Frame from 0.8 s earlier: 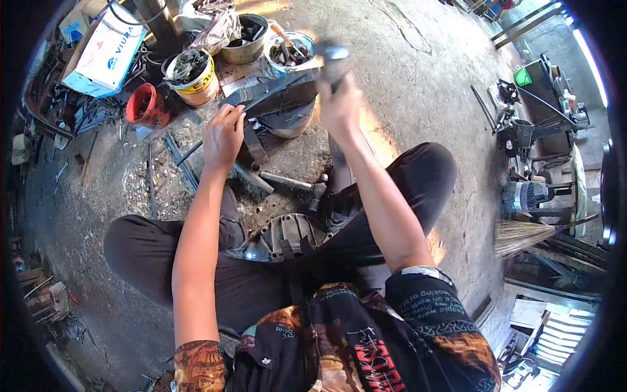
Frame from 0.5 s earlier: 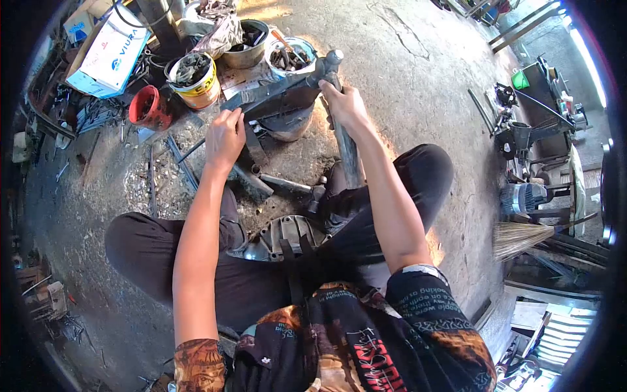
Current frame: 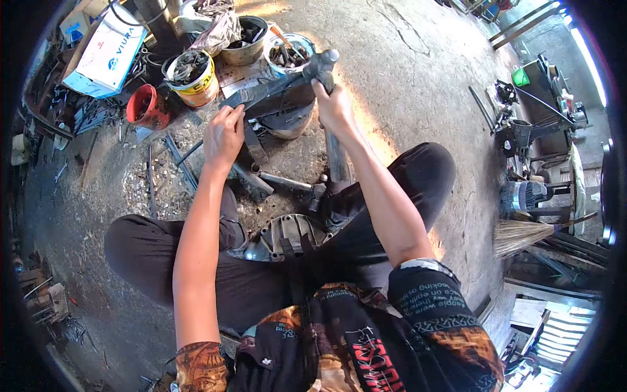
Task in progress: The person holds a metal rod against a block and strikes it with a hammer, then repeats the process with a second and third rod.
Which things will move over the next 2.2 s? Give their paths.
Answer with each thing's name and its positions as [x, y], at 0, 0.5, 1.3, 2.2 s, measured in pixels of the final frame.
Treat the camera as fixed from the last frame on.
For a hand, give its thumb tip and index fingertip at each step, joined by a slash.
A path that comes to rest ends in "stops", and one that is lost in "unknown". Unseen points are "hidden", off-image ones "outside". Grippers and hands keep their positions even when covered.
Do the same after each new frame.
ball-peen hammer: [330, 108] [354, 68] [335, 144] [316, 135]
right hand: [315, 85]/[328, 89] [337, 47]/[342, 68] [336, 126]/[328, 126] [325, 133]/[329, 143]

